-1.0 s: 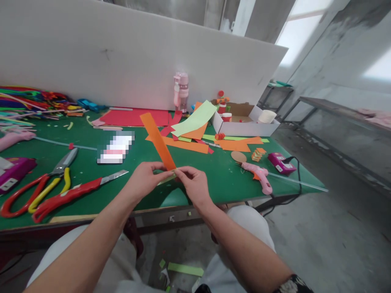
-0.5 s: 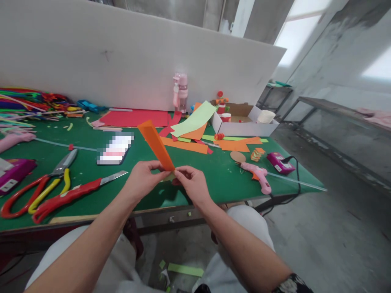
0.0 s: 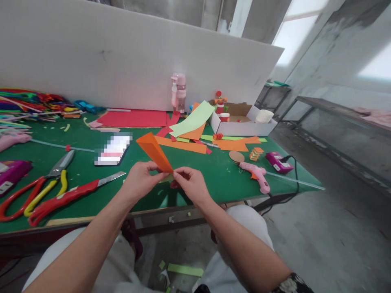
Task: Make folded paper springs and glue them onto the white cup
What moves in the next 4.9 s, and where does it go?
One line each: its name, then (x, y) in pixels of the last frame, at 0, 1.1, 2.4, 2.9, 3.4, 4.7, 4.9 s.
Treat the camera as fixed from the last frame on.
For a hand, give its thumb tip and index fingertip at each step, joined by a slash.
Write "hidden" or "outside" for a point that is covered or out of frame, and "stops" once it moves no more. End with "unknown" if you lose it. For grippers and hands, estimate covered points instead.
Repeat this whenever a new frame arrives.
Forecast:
orange and green folded paper strips: (166, 165) (178, 185) (180, 171) (180, 172) (184, 173) (177, 163) (178, 165)
left hand: (171, 171)/(169, 172) (167, 173)/(180, 170) (177, 168)/(171, 170) (172, 164)/(170, 168) (173, 172)/(178, 172) (178, 166)/(169, 173) (179, 167)/(170, 173)
right hand: (170, 172)/(171, 174) (178, 167)/(180, 171) (175, 168)/(176, 166) (176, 168)/(176, 167) (180, 167)/(181, 166) (184, 160)/(182, 163) (187, 157)/(186, 165)

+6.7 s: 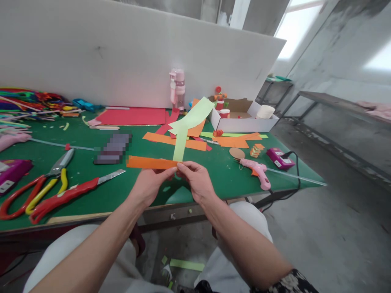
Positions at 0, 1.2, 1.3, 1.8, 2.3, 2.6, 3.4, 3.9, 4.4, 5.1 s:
orange and green folded paper strips: (173, 161) (164, 169) (165, 169) (172, 175) (171, 163) (163, 165) (166, 165) (168, 170) (178, 178) (170, 182)
left hand: (177, 167)/(171, 169) (169, 170)/(167, 168) (168, 168)/(168, 168) (163, 169)/(177, 167) (177, 163)/(179, 166) (177, 170)/(172, 169) (170, 168)/(167, 167) (168, 165)/(172, 167) (166, 167)/(178, 165) (169, 172)/(166, 174)
right hand: (175, 163)/(178, 166) (166, 173)/(167, 174) (167, 171)/(168, 173) (176, 165)/(177, 168) (180, 161)/(180, 160) (173, 167)/(173, 165) (172, 169)/(172, 170) (173, 167)/(175, 171) (178, 163)/(178, 168) (168, 172)/(168, 171)

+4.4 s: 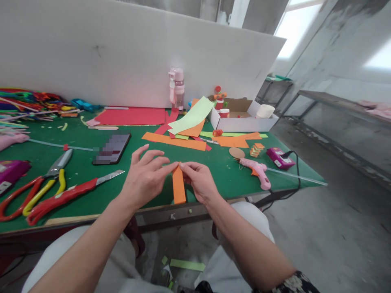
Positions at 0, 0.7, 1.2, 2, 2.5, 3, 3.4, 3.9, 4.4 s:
orange and green folded paper strips: (178, 178) (170, 182) (173, 159) (169, 146) (167, 152) (166, 154) (171, 160) (172, 160) (172, 166)
left hand: (165, 167)/(177, 166) (168, 172)/(165, 175) (173, 158)/(169, 160) (174, 152)/(167, 158) (168, 155)/(166, 156) (165, 154)/(164, 156) (164, 153)/(171, 154) (164, 151)/(170, 150) (171, 160)/(167, 164)
right hand: (177, 163)/(178, 168) (168, 172)/(167, 172) (179, 157)/(181, 159) (170, 148)/(170, 153) (167, 152)/(167, 157) (166, 153)/(164, 156) (173, 150)/(171, 156) (174, 155)/(171, 155) (170, 157)/(168, 160)

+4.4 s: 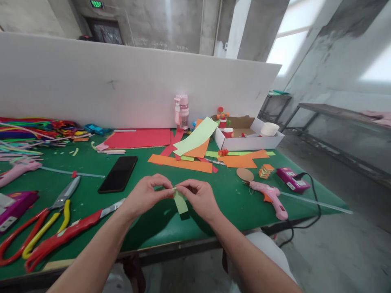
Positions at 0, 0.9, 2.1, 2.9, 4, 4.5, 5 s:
orange and green folded paper strips: (178, 196) (186, 178) (181, 177) (179, 176) (182, 185) stops
left hand: (177, 191)/(173, 194) (175, 174)/(175, 174) (182, 180)/(177, 175) (182, 178)/(176, 181) (186, 190)/(183, 185) (185, 191)/(182, 184) (186, 186)/(184, 187)
right hand: (177, 187)/(174, 189) (189, 172)/(188, 171) (181, 182)/(179, 183) (181, 182)/(184, 182) (182, 182)/(184, 185) (181, 178)/(180, 184) (184, 178)/(184, 183)

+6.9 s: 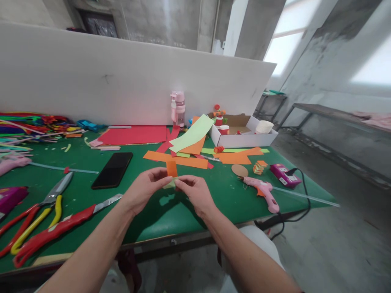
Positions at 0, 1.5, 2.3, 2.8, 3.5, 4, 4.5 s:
left hand: (177, 178)/(173, 175) (178, 176)/(171, 180) (178, 179)/(172, 178) (174, 178)/(177, 179) (178, 176)/(175, 180) (178, 181)/(173, 184) (179, 181)/(174, 180)

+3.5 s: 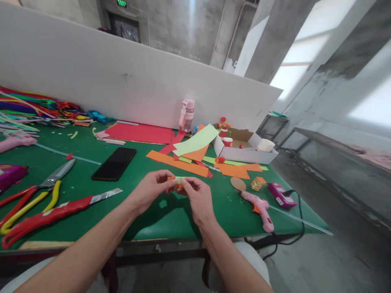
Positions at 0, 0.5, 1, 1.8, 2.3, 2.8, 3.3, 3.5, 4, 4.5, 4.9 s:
left hand: (181, 179)/(176, 183) (179, 185)/(174, 187) (181, 184)/(175, 183) (181, 181)/(174, 182) (177, 179)/(176, 179) (174, 183)/(183, 183) (177, 181)/(183, 181) (177, 183)/(184, 183) (174, 186)/(185, 186) (182, 183)/(178, 181) (180, 180)/(174, 179)
right hand: (179, 179)/(179, 180) (176, 184)/(176, 188) (177, 181)/(177, 186) (178, 179)/(178, 184) (179, 179)/(180, 184) (183, 178)/(182, 185) (183, 179)/(182, 185) (183, 179)/(183, 185) (186, 177)/(184, 185) (180, 181)/(179, 183) (180, 184)/(179, 179)

